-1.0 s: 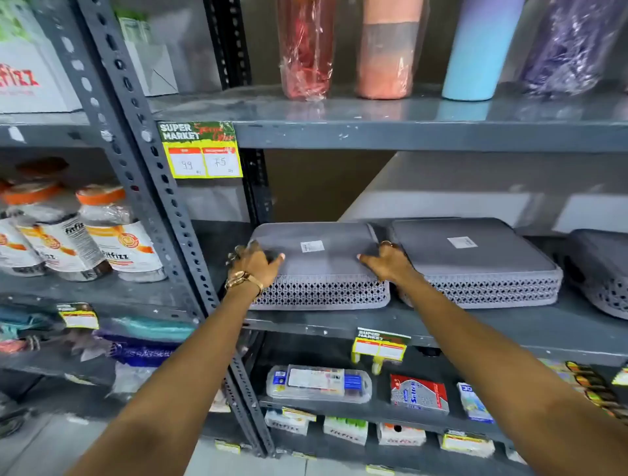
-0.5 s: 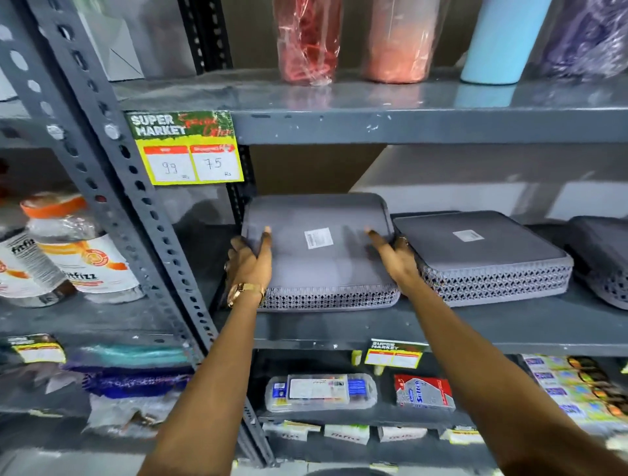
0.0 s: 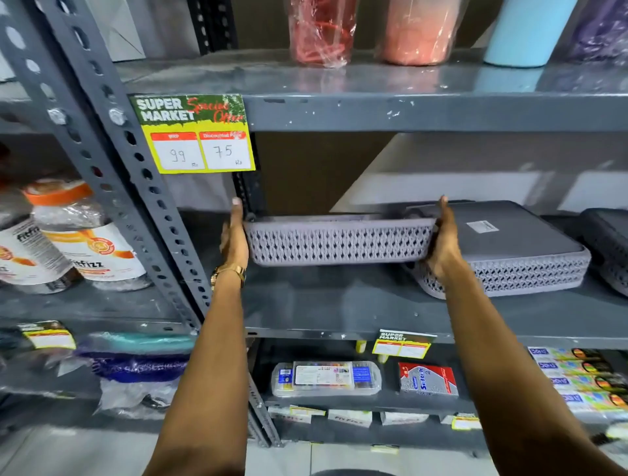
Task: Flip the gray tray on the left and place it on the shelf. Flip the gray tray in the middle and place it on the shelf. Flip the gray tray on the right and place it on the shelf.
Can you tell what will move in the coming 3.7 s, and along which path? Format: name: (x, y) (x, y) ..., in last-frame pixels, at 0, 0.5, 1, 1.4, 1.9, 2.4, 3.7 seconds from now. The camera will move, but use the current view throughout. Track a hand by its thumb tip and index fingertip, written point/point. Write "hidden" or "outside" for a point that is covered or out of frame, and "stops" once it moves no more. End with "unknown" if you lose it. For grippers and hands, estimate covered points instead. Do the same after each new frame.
gray perforated plastic tray: (339, 240) (337, 264) (329, 266) (296, 264) stops
gray perforated plastic tray: (500, 247) (500, 247) (500, 247) (514, 248) (536, 243) (583, 211) (573, 263)
gray perforated plastic tray: (608, 245) (608, 245) (608, 245) (608, 245) (608, 245) (608, 245) outside
left hand: (238, 200)/(246, 220) (262, 264)/(247, 243) (316, 247)/(299, 211) (466, 239)/(448, 234) (497, 202)/(436, 225) (457, 195)/(467, 207) (627, 239)/(600, 227)
right hand: (437, 197)/(409, 215) (413, 252)/(414, 249) (418, 251)/(418, 247) (540, 220)/(536, 224) (568, 226)/(561, 231) outside/(620, 216) outside

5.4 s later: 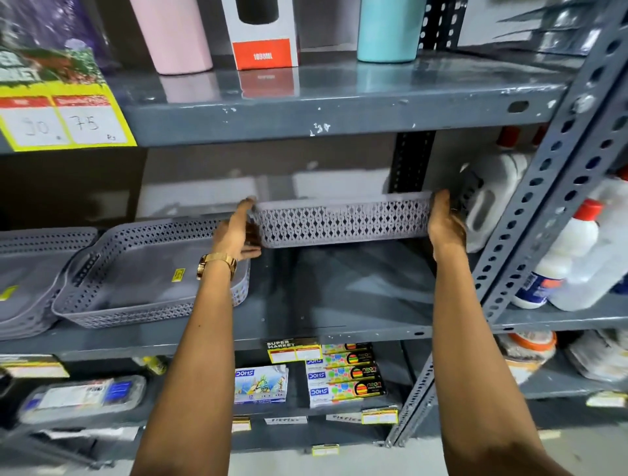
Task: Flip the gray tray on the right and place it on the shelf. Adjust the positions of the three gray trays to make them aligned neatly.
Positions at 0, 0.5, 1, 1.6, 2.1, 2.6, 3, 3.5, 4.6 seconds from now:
gray perforated plastic tray: (29, 281) (29, 281) (29, 281) (20, 287) (44, 272) (37, 280) (28, 285) stops
gray perforated plastic tray: (152, 271) (152, 271) (157, 265) (136, 272) (136, 258) (125, 277) (123, 284) (128, 281) (124, 287)
gray perforated plastic tray: (345, 220) (338, 251) (340, 249) (328, 256) (321, 250) (329, 272) (331, 274) (332, 270) (335, 275)
left hand: (254, 195)/(255, 222) (259, 271)/(252, 265) (155, 280)/(104, 266) (66, 304)/(60, 291) (77, 281)/(75, 262) (60, 300)/(61, 277) (60, 307)/(54, 290) (60, 306)/(57, 283) (57, 306)/(49, 295)

